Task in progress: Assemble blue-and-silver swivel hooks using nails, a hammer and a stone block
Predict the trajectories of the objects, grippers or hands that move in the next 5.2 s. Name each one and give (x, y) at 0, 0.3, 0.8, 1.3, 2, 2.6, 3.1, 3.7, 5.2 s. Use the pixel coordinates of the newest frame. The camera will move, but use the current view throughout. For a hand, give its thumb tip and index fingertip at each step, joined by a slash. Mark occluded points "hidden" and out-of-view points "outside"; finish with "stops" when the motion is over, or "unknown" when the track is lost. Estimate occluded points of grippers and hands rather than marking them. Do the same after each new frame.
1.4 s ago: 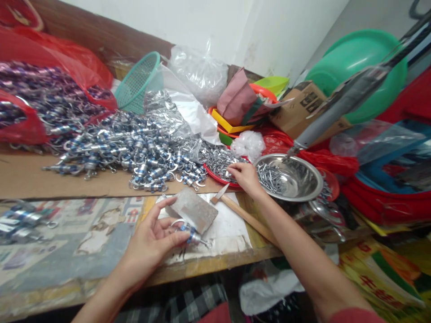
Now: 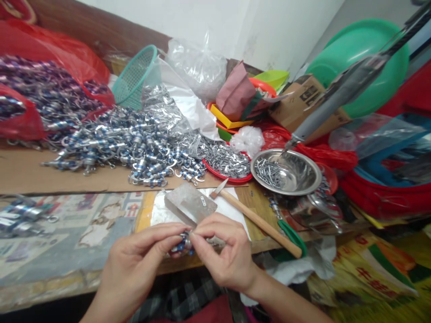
blue-and-silver swivel hook: (185, 242) (187, 247) (192, 248) (192, 227) (192, 223) (191, 223) (191, 225) (190, 225) (190, 222)
small wooden-handled hammer: (253, 216) (253, 216) (253, 216) (253, 216) (253, 216) (253, 216) (253, 216) (253, 216) (245, 240)
left hand: (179, 233)/(186, 230) (186, 233)/(187, 226) (188, 236)/(185, 207) (192, 221)/(173, 193) (191, 217)/(164, 189) stops
right hand: (195, 237)/(188, 244) (197, 242)/(190, 248) (194, 240)/(196, 249) (201, 196)/(202, 188) (195, 213)/(196, 217) (199, 210)/(194, 215) (191, 215)/(182, 217) (186, 213)/(189, 200) (233, 236)/(217, 211)

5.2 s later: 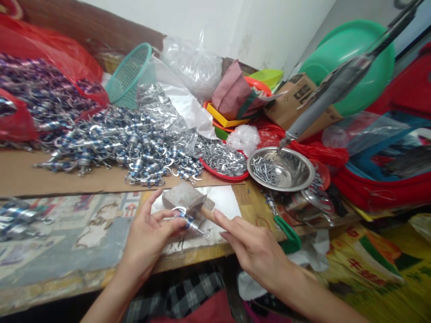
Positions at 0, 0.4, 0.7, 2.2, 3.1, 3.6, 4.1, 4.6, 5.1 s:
small wooden-handled hammer: (240, 235) (247, 220) stops
left hand: (189, 217)/(161, 190) (185, 215)/(181, 211) (185, 216)/(186, 219) (187, 227)/(190, 229) (189, 217)/(177, 194) stops
right hand: (229, 233)/(214, 209) (228, 199)/(224, 193) (224, 164)/(222, 165) (209, 238)/(193, 234) (223, 169)/(216, 164) (200, 207)/(191, 210) (180, 216)/(176, 217) (180, 214)/(180, 211) (224, 210)/(223, 199)

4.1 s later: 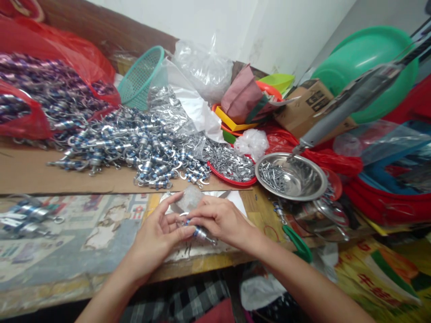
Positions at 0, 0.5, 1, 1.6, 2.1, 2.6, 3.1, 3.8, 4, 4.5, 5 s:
small wooden-handled hammer: (257, 231) (257, 231) (259, 232) (258, 247) (256, 225) stops
left hand: (198, 225)/(183, 194) (199, 225)/(184, 194) (199, 226)/(183, 196) (199, 225)/(181, 193) (197, 226)/(195, 224) (194, 226)/(197, 224) (197, 225)/(198, 210) (196, 224)/(199, 225) (199, 225)/(201, 230) (200, 228)/(202, 232) (204, 226)/(188, 197)
right hand: (190, 221)/(185, 222) (190, 219)/(189, 215) (233, 216)/(232, 204) (247, 239)/(220, 217) (231, 212)/(225, 200) (228, 171)/(230, 168) (226, 176)/(222, 179) (207, 240)/(202, 226) (216, 243)/(201, 240) (209, 240)/(198, 238) (230, 170)/(228, 167)

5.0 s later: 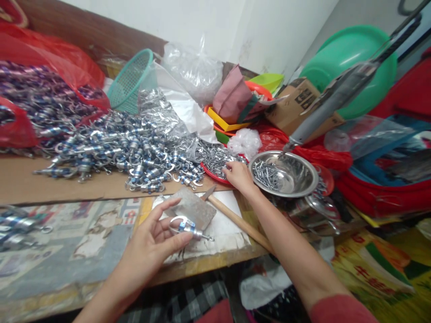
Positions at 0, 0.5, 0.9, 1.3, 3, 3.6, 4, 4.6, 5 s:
blue-and-silver swivel hook: hidden hidden hidden hidden hidden (156, 178) (187, 212) (187, 218) (184, 217)
blue-and-silver swivel hook: hidden hidden hidden hidden hidden (144, 185) (116, 223) stops
right hand: (224, 171)/(221, 168) (213, 188)/(210, 188) (193, 218)/(195, 221) (178, 219)/(176, 221) (237, 189)/(231, 186) (222, 171)/(220, 170) (220, 169)/(218, 170) (185, 212)/(186, 197) (185, 219)/(189, 196)

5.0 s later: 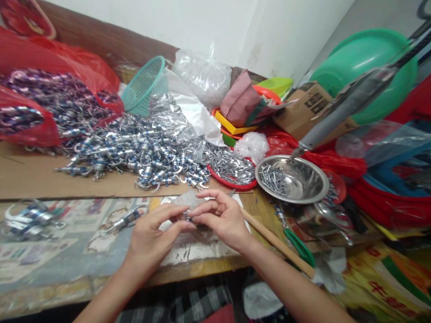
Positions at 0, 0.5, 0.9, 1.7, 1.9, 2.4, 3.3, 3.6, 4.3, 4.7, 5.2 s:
blue-and-silver swivel hook: (191, 217) (194, 223) (191, 225) (195, 234) (194, 234) (192, 226) stops
small wooden-handled hammer: (265, 231) (265, 231) (265, 231) (265, 231) (265, 231) (265, 231) (265, 231) (265, 231) (259, 224) (247, 239) (256, 228)
left hand: (190, 221)/(191, 210) (186, 218)/(189, 219) (186, 215)/(186, 223) (192, 223)/(195, 233) (193, 223)/(194, 231) (191, 225)/(180, 200) (190, 224)/(177, 197) (190, 224)/(178, 198) (191, 224)/(178, 198) (191, 223)/(178, 198) (188, 222)/(190, 224)
right hand: (192, 219)/(195, 197) (198, 234)/(198, 216) (206, 240)/(192, 234) (214, 240)/(193, 229) (206, 237)/(191, 227) (230, 176)/(228, 182) (199, 224)/(196, 227) (181, 215)/(179, 216) (242, 227)/(230, 203) (237, 236)/(223, 215) (235, 176)/(231, 176)

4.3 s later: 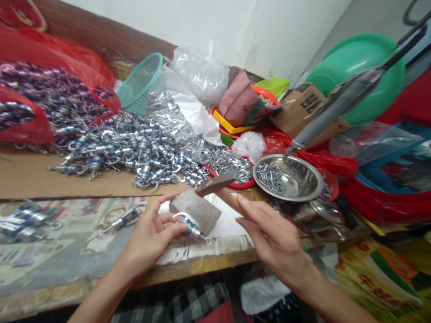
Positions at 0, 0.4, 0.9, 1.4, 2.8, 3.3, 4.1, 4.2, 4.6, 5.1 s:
small wooden-handled hammer: (259, 222) (247, 236) (255, 226) stops
left hand: (192, 223)/(178, 197) (192, 221)/(178, 197) (189, 221)/(190, 223) (192, 224)/(195, 212) (194, 223)/(192, 211) (197, 221)/(185, 199) (195, 224)/(181, 200) stops
right hand: (243, 224)/(232, 201) (237, 234)/(223, 213) (233, 176)/(229, 176) (216, 188)/(212, 186) (206, 233)/(196, 229) (230, 173)/(231, 170) (203, 219)/(200, 226) (204, 218)/(198, 225) (198, 222)/(186, 221) (194, 213)/(186, 211)

